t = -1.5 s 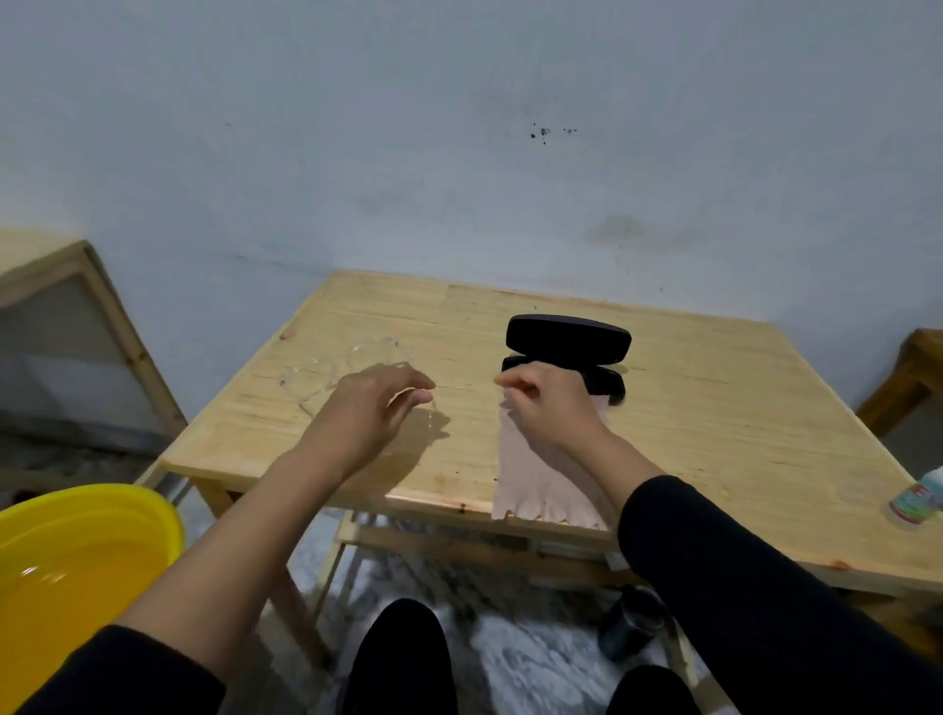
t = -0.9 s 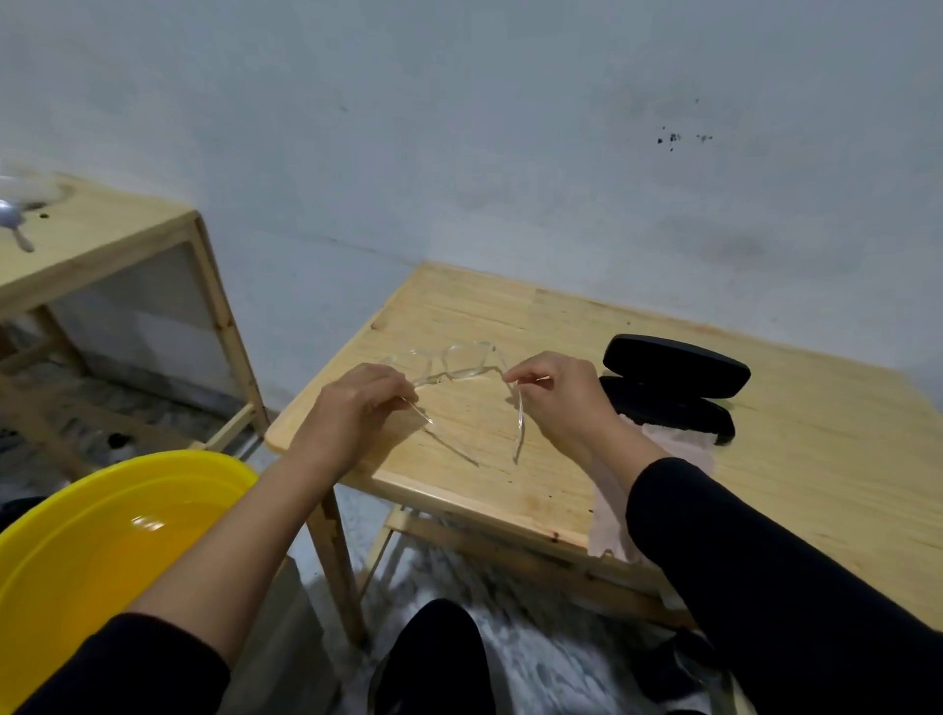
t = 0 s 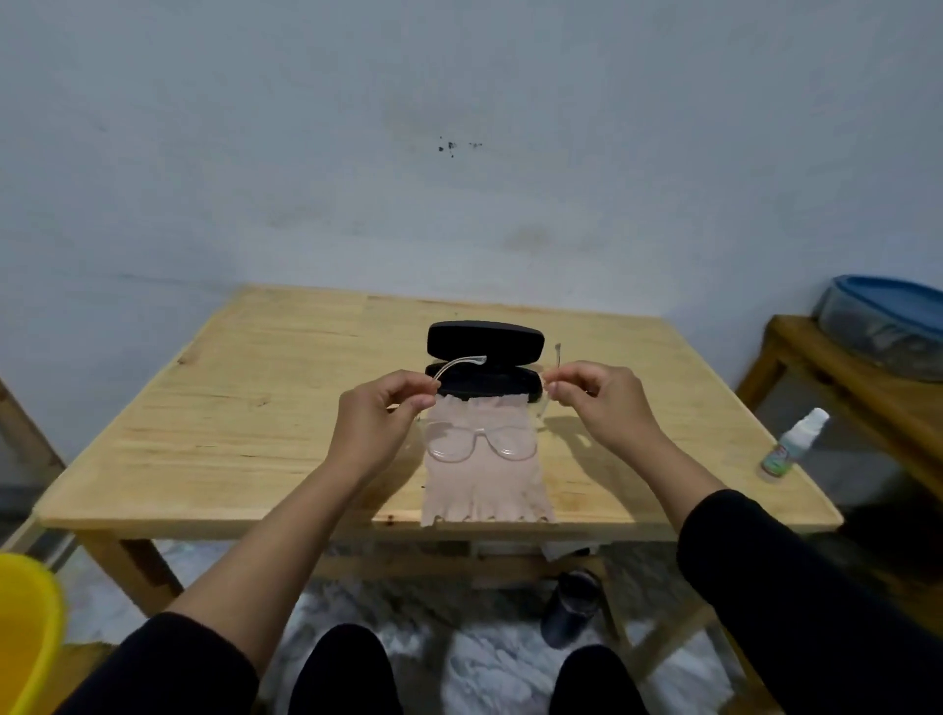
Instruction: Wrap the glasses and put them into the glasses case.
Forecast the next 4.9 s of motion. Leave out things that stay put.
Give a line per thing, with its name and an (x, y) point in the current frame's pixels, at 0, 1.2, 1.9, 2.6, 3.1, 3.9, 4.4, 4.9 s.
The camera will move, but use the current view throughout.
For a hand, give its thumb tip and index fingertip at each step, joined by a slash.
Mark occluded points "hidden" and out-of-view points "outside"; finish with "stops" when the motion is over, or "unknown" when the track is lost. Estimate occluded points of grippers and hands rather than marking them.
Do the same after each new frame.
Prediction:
pink cleaning cloth: (483, 463) (483, 463) (483, 464) (484, 463) (481, 475) (484, 454) (489, 440) (481, 439)
left hand: (429, 395)/(438, 384) (420, 392)/(421, 382) (428, 399)/(423, 392) (425, 388)/(428, 405) (389, 396)/(403, 401) (431, 455)/(433, 460) (443, 416)/(433, 415) (416, 401)/(426, 400)
right hand: (552, 386)/(543, 378) (537, 396)/(530, 384) (526, 394)/(519, 396) (535, 382)/(526, 395) (562, 405)/(551, 411) (541, 462)/(540, 468) (535, 428)/(535, 423) (547, 406)/(537, 400)

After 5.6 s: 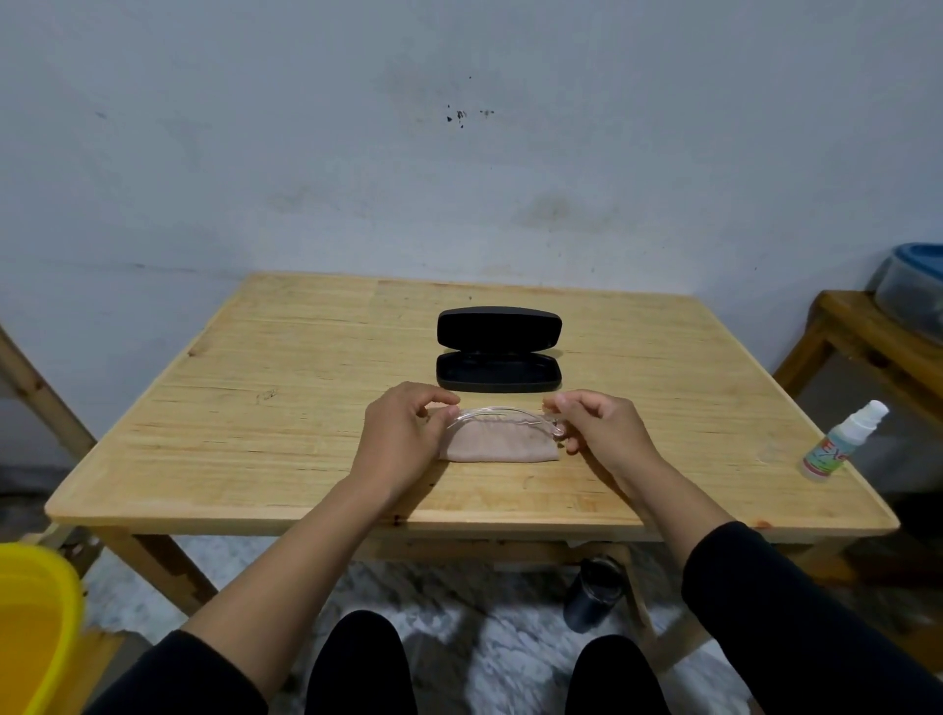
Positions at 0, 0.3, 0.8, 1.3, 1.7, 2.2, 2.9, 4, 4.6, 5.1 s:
clear-framed glasses: (500, 425) (493, 426) (495, 350) (493, 356) (494, 357) (496, 358) (496, 358) hidden hidden hidden
pink cleaning cloth: (500, 441) (496, 441) (496, 366) (494, 370) (496, 370) (497, 369) (497, 369) hidden hidden hidden
black glasses case: (500, 348) (500, 348) (500, 348) (500, 348) (500, 348) (498, 349) (499, 356) (492, 308) (489, 287) (488, 282)
left hand: (451, 403)/(457, 400) (443, 415)/(449, 410) (446, 339)/(451, 334) (445, 351)/(454, 347) (448, 349)/(456, 347) (464, 389)/(430, 340) (461, 386)/(430, 340) (446, 319)/(437, 290) (451, 295)/(441, 272) (455, 288)/(446, 275)
right hand: (556, 397)/(544, 399) (533, 425)/(532, 409) (538, 350)/(536, 340) (532, 356)/(529, 348) (533, 354)/(530, 348) (558, 311)/(553, 320) (557, 339)/(555, 337) (536, 319)/(549, 297) (524, 289)/(537, 274) (525, 289)/(532, 274)

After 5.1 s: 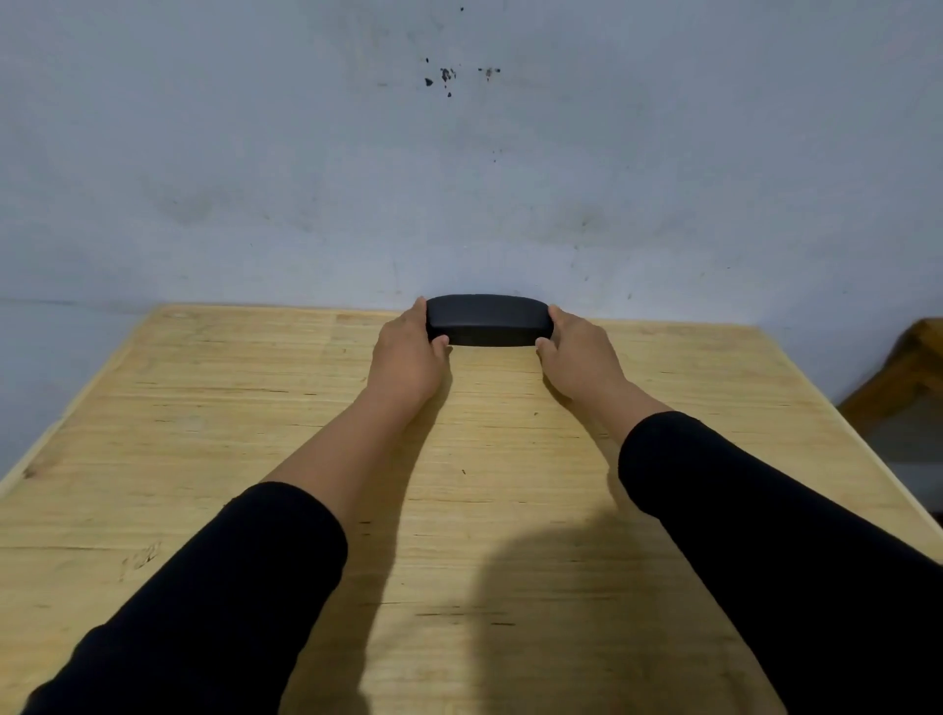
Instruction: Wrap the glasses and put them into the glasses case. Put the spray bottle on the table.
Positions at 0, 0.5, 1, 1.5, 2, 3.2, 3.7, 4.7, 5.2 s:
clear bottle cap: (937, 641) (937, 641) (937, 641) (937, 641) (937, 641) outside outside outside outside
left hand: (443, 334)/(431, 313) (447, 329)/(427, 317) (649, 349)/(594, 309) outside/(895, 512) (900, 696)/(842, 613) outside outside outside outside
right hand: (541, 335)/(550, 309) (551, 370)/(571, 318) (789, 402)/(823, 329) outside outside outside outside outside outside

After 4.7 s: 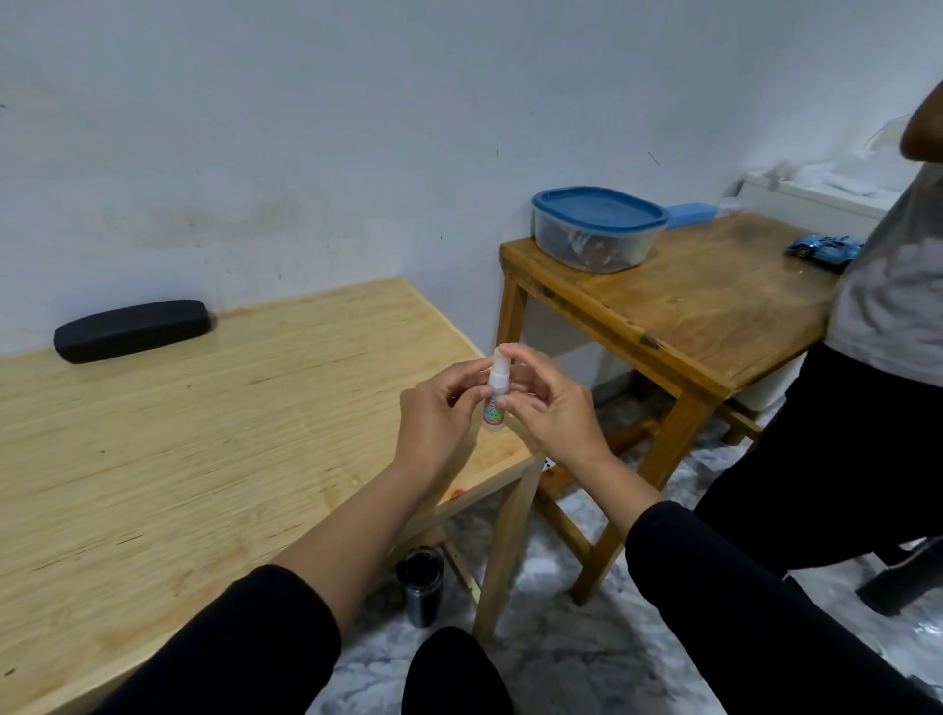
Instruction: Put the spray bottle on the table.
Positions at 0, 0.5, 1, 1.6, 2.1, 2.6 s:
small spray bottle: (497, 392) (496, 394) (435, 389) (231, 349) (193, 293) (196, 283)
clear bottle cap: (501, 363) (500, 365) (444, 356) (244, 315) (198, 263) (195, 258)
left hand: (486, 389)/(496, 356) (487, 388)/(497, 359) (399, 372)/(390, 346) (148, 405)/(133, 395) (140, 401)/(124, 383) (144, 401)/(127, 381)
right hand: (498, 402)/(497, 349) (498, 399)/(496, 352) (437, 386)/(444, 331) (250, 346)/(250, 295) (216, 291)/(208, 254) (211, 283)/(198, 248)

